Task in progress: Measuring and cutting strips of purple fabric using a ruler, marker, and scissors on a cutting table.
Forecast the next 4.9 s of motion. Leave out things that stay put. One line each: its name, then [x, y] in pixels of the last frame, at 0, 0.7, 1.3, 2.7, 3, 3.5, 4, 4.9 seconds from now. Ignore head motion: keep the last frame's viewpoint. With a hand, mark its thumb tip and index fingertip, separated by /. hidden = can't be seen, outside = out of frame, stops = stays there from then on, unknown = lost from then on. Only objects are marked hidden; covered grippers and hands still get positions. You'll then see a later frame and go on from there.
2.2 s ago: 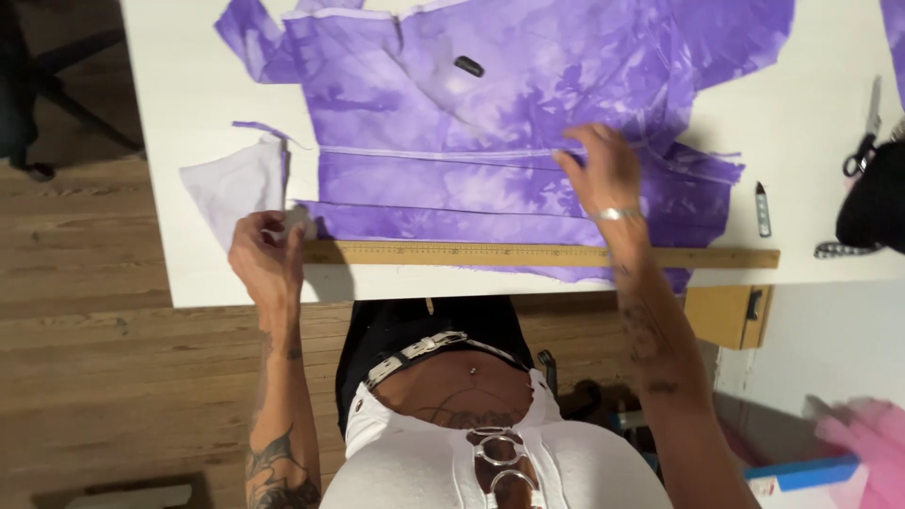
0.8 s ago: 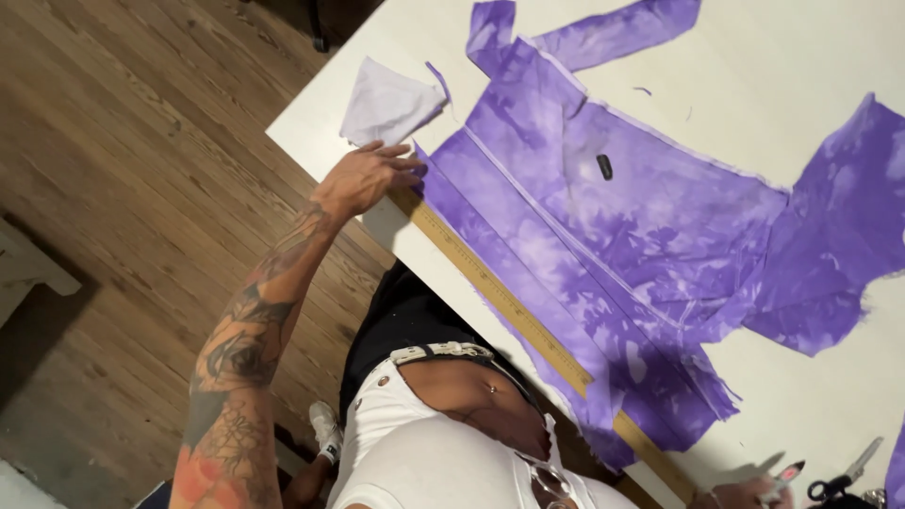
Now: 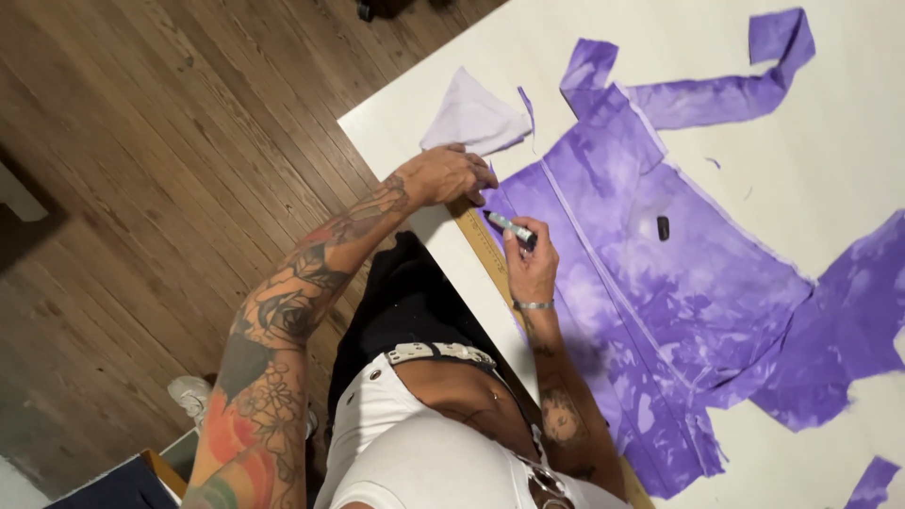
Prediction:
wooden ruler: [544, 353] [544, 353] [544, 353] [544, 353] [544, 353] [544, 353] [544, 353] [557, 382]
marker pen: [511, 228] [504, 226] [593, 265] [635, 365] [691, 446] [668, 381] [687, 459] outside
long purple fabric strip: [568, 328] [575, 327] [543, 287] [547, 287] [569, 327] [556, 321] [612, 336] [713, 363]
left hand: [479, 188]/[486, 200] [485, 197]/[486, 188] [485, 197]/[485, 206] [458, 193]/[475, 198] [529, 248]/[551, 248] [455, 262]/[477, 249] [447, 280]/[450, 256] [466, 199]/[463, 171]
right hand: [507, 232]/[517, 222] [504, 233]/[510, 222] [578, 272]/[592, 269] [589, 365]/[600, 349] [615, 416]/[648, 417] [595, 397]/[621, 380] [863, 493]/outside outside

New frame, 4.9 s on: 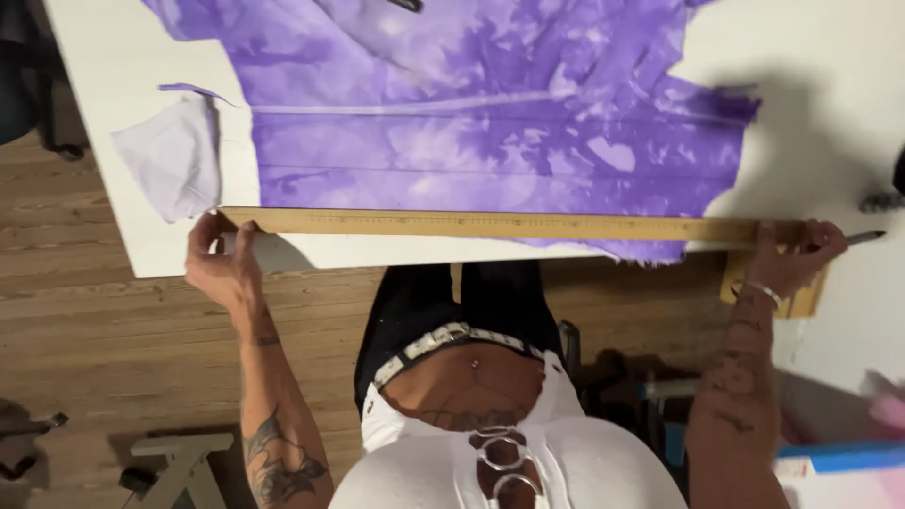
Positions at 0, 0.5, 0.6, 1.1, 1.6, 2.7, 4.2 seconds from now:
wooden ruler: [520, 226] [527, 220] [529, 219] [524, 224] [494, 224] [526, 224] [499, 225]
left hand: [249, 223]/[214, 212] [252, 222]/[223, 210] [253, 222]/[219, 212] [255, 224]/[225, 212] [256, 224]/[236, 210] [260, 225]/[232, 215] [260, 226]/[240, 217]
right hand: [770, 225]/[820, 222] [775, 209]/[818, 220] [770, 204]/[816, 221] [758, 225]/[810, 221] [763, 227]/[814, 224] [756, 229]/[815, 227] [765, 228]/[821, 226]

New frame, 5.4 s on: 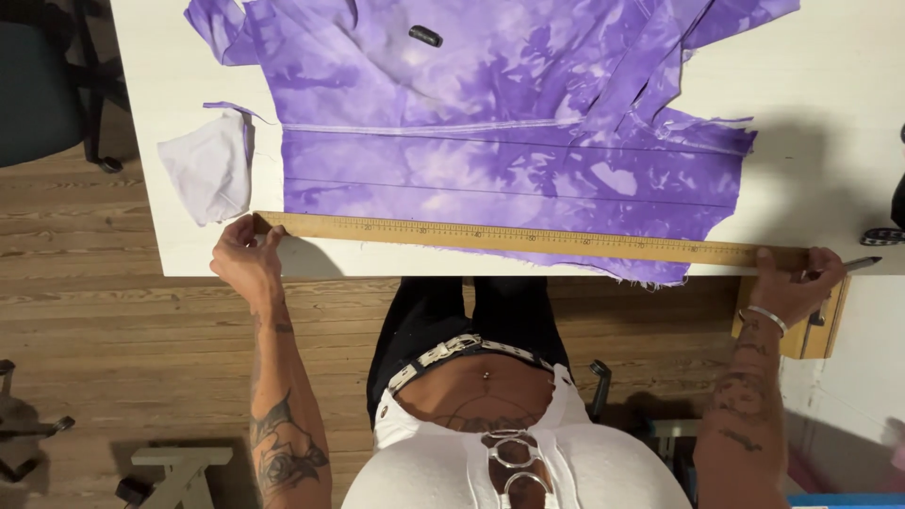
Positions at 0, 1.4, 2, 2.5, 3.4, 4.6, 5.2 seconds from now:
wooden ruler: [534, 242] [436, 267] [361, 294] [353, 292] [454, 231] [544, 246] [550, 238]
marker pen: [853, 264] [375, 201] [306, 207] [304, 204] [560, 220] [826, 218] [859, 119]
left hand: [281, 229]/[259, 221] [372, 263]/[352, 229] [370, 262]/[353, 228] [364, 261]/[350, 227] [360, 261]/[350, 225] [377, 254]/[381, 217] [417, 255]/[413, 229]
right hand: [762, 248]/[816, 248] [385, 205]/[387, 186] [320, 216]/[310, 200] [318, 210]/[305, 198] [578, 226]/[572, 216] [823, 237]/[849, 235] [851, 135]/[892, 118]

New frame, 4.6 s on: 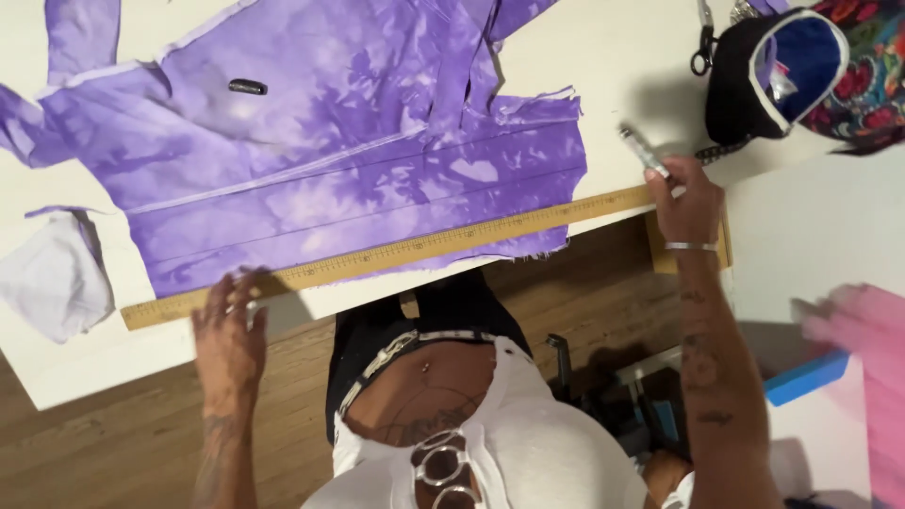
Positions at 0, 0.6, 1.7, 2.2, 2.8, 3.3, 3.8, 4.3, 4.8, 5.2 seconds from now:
wooden ruler: [403, 252] [412, 244] [375, 50] [359, 45] outside outside stops
marker pen: [643, 151] [650, 60] [676, 29] [676, 29] [676, 29] [678, 6] [652, 151] [676, 159] [665, 172] [628, 21]
black marker cap: [247, 86] [247, 86] [247, 86] [240, 10] hidden hidden [593, 195] [632, 184] [615, 66] outside
left hand: [263, 308]/[252, 271] [314, 294]/[300, 270] [170, 171]/[163, 150] [228, 26]/outside [213, 126]/[205, 115] [400, 269]/[387, 260] [613, 198]/[595, 176] [645, 183]/[636, 164] [633, 169]/[640, 176] [546, 241]/[533, 244]
right hand: [646, 168]/[664, 160] [649, 75]/[670, 54] [547, 209]/[562, 177] [541, 196]/[559, 176] [549, 75]/[577, 82] [670, 11]/[683, 16] [648, 156]/[644, 140] [659, 165]/[647, 155] [657, 178]/[645, 177] [625, 37]/[636, 14]

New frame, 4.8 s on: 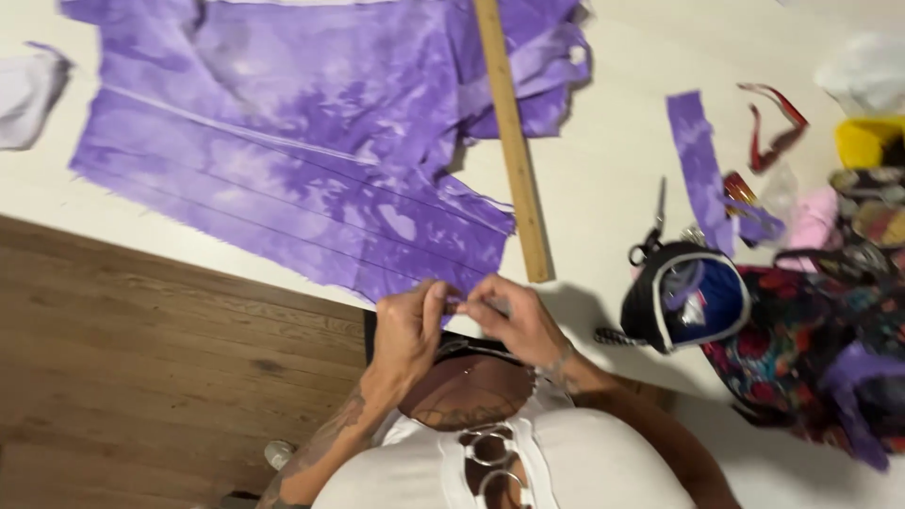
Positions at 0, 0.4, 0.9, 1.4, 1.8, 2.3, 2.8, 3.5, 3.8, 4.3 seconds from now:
marker pen: [464, 303] [572, 195] [580, 194] stops
black marker cap: [521, 210] [560, 169] stops
black-handled scissors: [655, 230] [655, 230] [655, 230] [650, 221] [654, 212] [659, 212] [689, 180] [535, 338] [515, 333] [501, 324]
large purple tie-dye fabric: [318, 134] [318, 134] [323, 162] [353, 180] [361, 152] [342, 153] [370, 176] [386, 170] [397, 181] [402, 185]
black zip pouch with blue lining: [684, 297] [684, 297] [698, 305] [731, 274] [738, 275] [745, 276] [702, 292] stops
left hand: [441, 284]/[457, 299] [393, 323]/[388, 321] [428, 337]/[430, 356] [435, 332]/[439, 341] [447, 328]/[451, 340] [447, 342]/[443, 344] [440, 323]/[434, 333] [454, 311]/[460, 322] [462, 316]/[460, 321] [465, 307]/[462, 314]
right hand: [464, 307]/[467, 305] [570, 207]/[587, 195] [626, 271]/[636, 263] [654, 241]/[660, 234] [648, 236]/[661, 224] [662, 239]/[672, 228] [669, 212]/[676, 202] [550, 355]/[560, 355] [529, 345]/[543, 351] [512, 338]/[527, 335]

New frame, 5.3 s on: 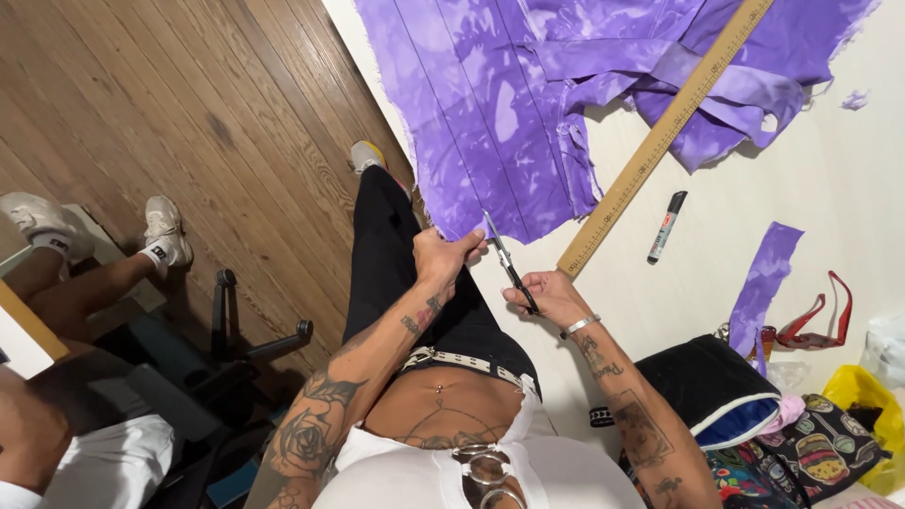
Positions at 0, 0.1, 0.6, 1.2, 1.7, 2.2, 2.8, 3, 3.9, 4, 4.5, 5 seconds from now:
black-handled scissors: [509, 266] [509, 265] [508, 272] [495, 232] [494, 230] [489, 215] [481, 197] [475, 178] [456, 138] [456, 137] [451, 118] [440, 95]
large purple tie-dye fabric: [530, 64] [531, 62] [529, 55] [527, 61] [529, 54] [530, 49] stops
left hand: [483, 233]/[474, 238] [484, 233]/[475, 238] [482, 232]/[473, 233] [484, 232]/[474, 231] [483, 235]/[474, 234] [484, 239]/[476, 238] [484, 244]/[477, 241] [484, 245]/[477, 243] [481, 248]/[474, 245] stops
right hand: [501, 295]/[514, 301] [500, 296]/[514, 301] [504, 293]/[509, 303] [490, 253]/[501, 267] [489, 258]/[508, 266] [482, 242]/[501, 251] [470, 223]/[492, 234] [465, 205]/[488, 221] [449, 168]/[475, 188] [447, 165]/[473, 184] [440, 145]/[466, 164] [427, 121]/[456, 141]

